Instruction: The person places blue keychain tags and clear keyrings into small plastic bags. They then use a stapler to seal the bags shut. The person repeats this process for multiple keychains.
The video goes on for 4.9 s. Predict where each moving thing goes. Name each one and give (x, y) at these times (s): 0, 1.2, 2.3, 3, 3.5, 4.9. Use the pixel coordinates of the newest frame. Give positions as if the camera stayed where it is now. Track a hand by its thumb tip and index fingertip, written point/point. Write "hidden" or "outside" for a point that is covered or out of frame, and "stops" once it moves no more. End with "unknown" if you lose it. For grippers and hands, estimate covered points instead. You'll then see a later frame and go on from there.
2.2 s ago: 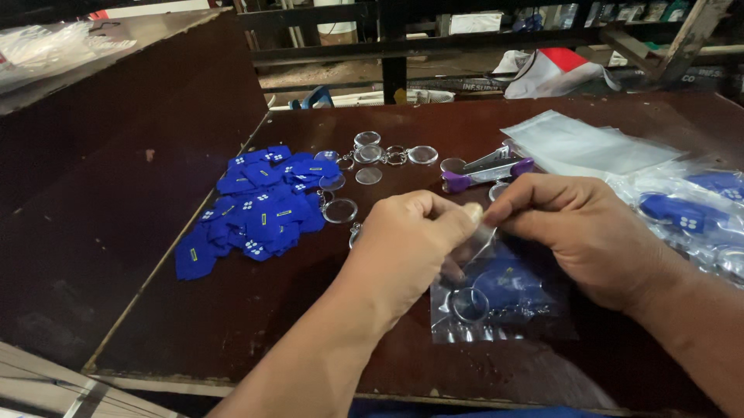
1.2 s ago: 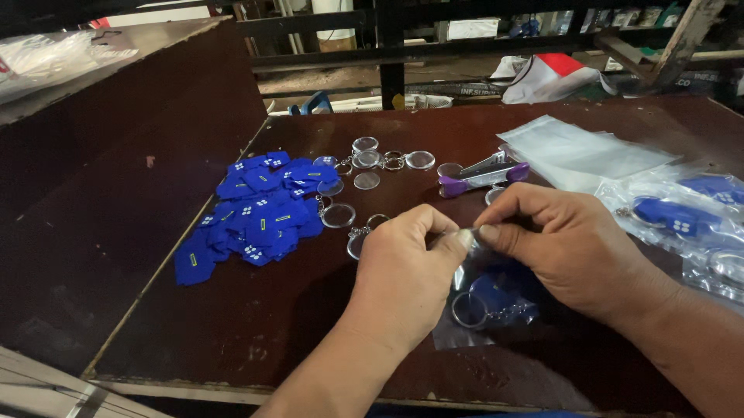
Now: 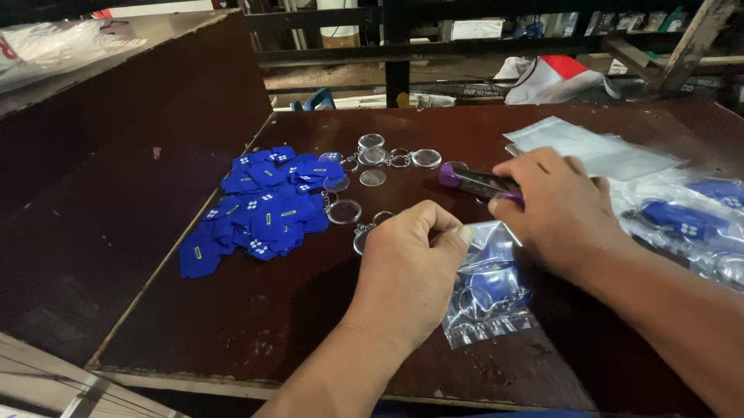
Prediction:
clear bag with blue tag and keyring: (488, 286) (497, 269) (491, 267) (493, 267) (496, 267) (502, 275)
purple stapler: (482, 183) (562, 158) (570, 155) (583, 128) (503, 147) (490, 162)
left hand: (466, 233)/(463, 252) (466, 221)/(459, 241) (462, 220)/(459, 238) (464, 221)/(461, 237) (455, 236)/(444, 242) (482, 236)/(453, 249)
right hand: (497, 204)/(496, 176) (581, 114)/(552, 115) (533, 171)/(537, 174) (574, 98)/(542, 146) (519, 87)/(483, 139) (511, 109)/(485, 175)

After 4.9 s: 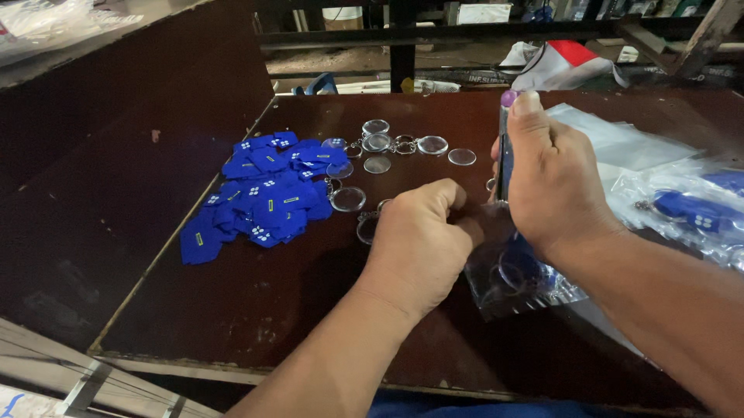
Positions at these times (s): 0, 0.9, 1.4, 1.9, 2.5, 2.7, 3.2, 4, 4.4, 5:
clear bag with blue tag and keyring: (511, 265) (461, 232) (484, 225) (677, 207) (681, 251) (681, 251) (681, 251) hidden hidden hidden
purple stapler: (506, 145) (526, 182) (545, 199) stops
empty clear plastic bag: hidden hidden hidden hidden hidden (595, 145) (596, 147) (473, 186) (488, 165) (494, 163)
left hand: (492, 223)/(461, 237) (434, 196)/(431, 208) (460, 206)/(467, 197) (462, 193)/(456, 177) (466, 201)/(466, 192) (464, 201)/(466, 195) (459, 197)/(460, 194) (458, 201)/(392, 115) (437, 186)/(443, 189) (409, 181)/(418, 190)
right hand: (527, 91)/(497, 160) (496, 190)/(500, 188) (495, 219)/(495, 149) (687, 189)/(690, 134) (625, 169)/(617, 159) (643, 161)/(638, 162) (654, 153)/(648, 158) (530, 218)/(527, 223) (558, 187)/(564, 147) (558, 186)/(554, 177)

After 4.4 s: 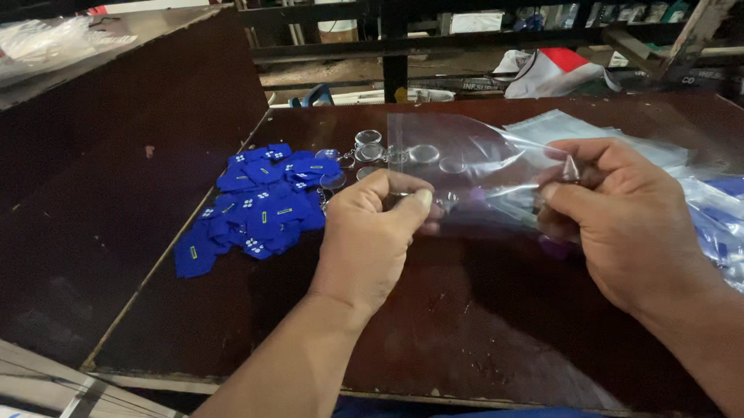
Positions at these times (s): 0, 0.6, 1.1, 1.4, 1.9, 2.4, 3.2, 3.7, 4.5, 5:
empty clear plastic bag: (477, 172) (483, 170) (482, 176) (488, 176) (492, 171) (481, 216) (448, 265) (444, 264) (460, 253) (430, 241)
left hand: (426, 194)/(432, 197) (399, 190)/(408, 198) (405, 181)/(407, 218) (408, 190)/(404, 222) (358, 146)/(433, 173) (467, 222)/(469, 241) (436, 210)/(423, 235) (422, 205)/(411, 236) (414, 192)/(422, 226) (384, 199)/(389, 212)
right hand: (546, 192)/(550, 153) (545, 191)/(541, 183) (547, 186)/(541, 190) (548, 186)/(544, 177) (579, 148)/(564, 146) (505, 157)/(504, 148) (471, 190)/(469, 198) (499, 144)/(480, 154) (472, 186)/(475, 217) (506, 164)/(471, 156)

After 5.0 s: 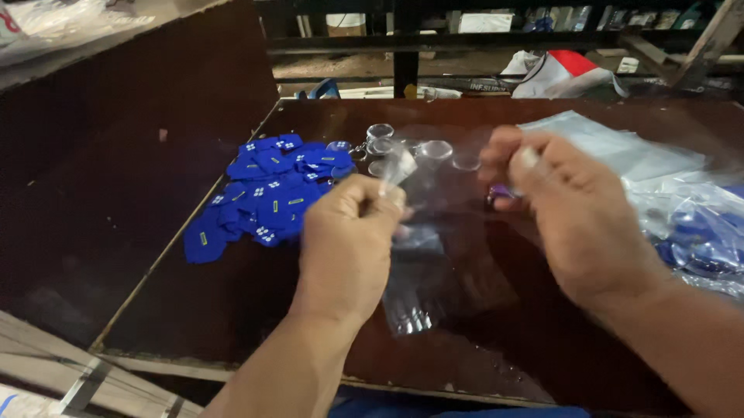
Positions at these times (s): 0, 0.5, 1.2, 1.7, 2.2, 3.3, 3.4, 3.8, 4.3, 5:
empty clear plastic bag: (442, 238) (431, 253) (368, 203) (385, 214) (388, 212) (396, 217) (399, 218) (405, 226) (400, 234) (433, 239)
clear round keyring: hidden hidden hidden hidden hidden hidden hidden hidden (463, 179) (508, 177)
left hand: (398, 194)/(402, 207) (420, 203)/(407, 240) (313, 171)/(340, 181) (338, 183)/(359, 201) (344, 180)/(362, 204) (340, 190)/(359, 207) (342, 191)/(359, 210) (344, 187)/(360, 206) (347, 192)/(366, 215) (385, 194)/(390, 218)
right hand: (523, 162)/(487, 153) (442, 200)/(446, 216) (426, 229)/(398, 209) (390, 222)/(403, 193) (412, 228)/(414, 207) (392, 203)/(369, 200) (370, 192)/(350, 187) (415, 119)/(401, 135) (479, 174)/(456, 164) (497, 201)/(496, 153)

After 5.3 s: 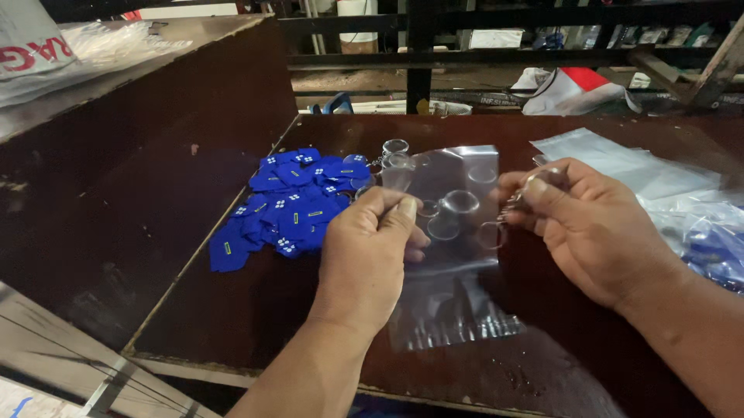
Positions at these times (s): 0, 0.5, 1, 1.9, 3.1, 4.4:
empty clear plastic bag: (448, 247) (442, 243) (445, 246) (459, 230) (462, 236) (459, 250)
clear round keyring: (537, 186) (559, 190) (560, 203) (538, 197) (540, 182) (475, 155)
left hand: (409, 203)/(423, 213) (400, 213)/(414, 203) (402, 214)/(418, 207) (428, 199)/(439, 200) (431, 195)/(440, 211) (433, 199)/(439, 209)
right hand: (529, 188)/(525, 184) (529, 202)/(561, 182) (555, 218)/(555, 174) (538, 195)/(533, 202) (549, 189)/(533, 190) (485, 142)/(469, 155)

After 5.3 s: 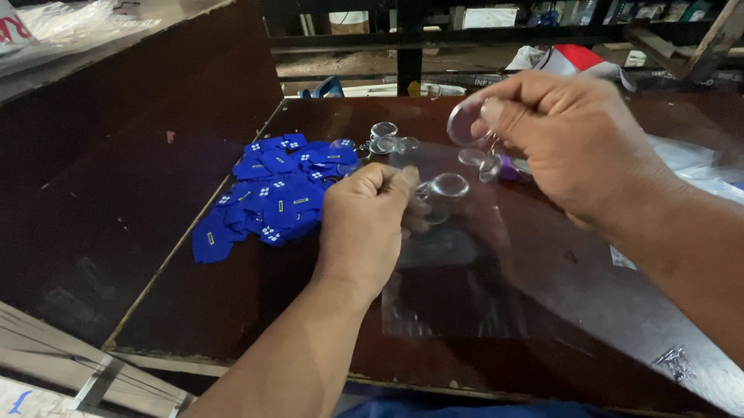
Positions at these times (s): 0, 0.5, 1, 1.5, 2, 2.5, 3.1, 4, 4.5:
empty clear plastic bag: (448, 242) (449, 237) (455, 233) (443, 234) (441, 221) (447, 214) (448, 217) (452, 226) (451, 233)
clear round keyring: (471, 125) (460, 133) (468, 190) (520, 219) (519, 214) (528, 205) (542, 195) (553, 161) (521, 97)
left hand: (415, 169)/(417, 198) (418, 170)/(412, 203) (425, 168)/(419, 200) (412, 168)/(422, 185) (410, 174)/(418, 173) (404, 181)/(411, 174) (399, 179)/(411, 174) (405, 171)/(413, 177) (410, 178)/(421, 175)
right hand: (479, 110)/(466, 109) (470, 115)/(452, 121) (485, 124)/(461, 121) (521, 178)/(507, 167) (517, 227)/(506, 204) (516, 208)/(522, 200) (547, 206)/(527, 177) (552, 170)/(537, 170) (529, 92)/(518, 93)

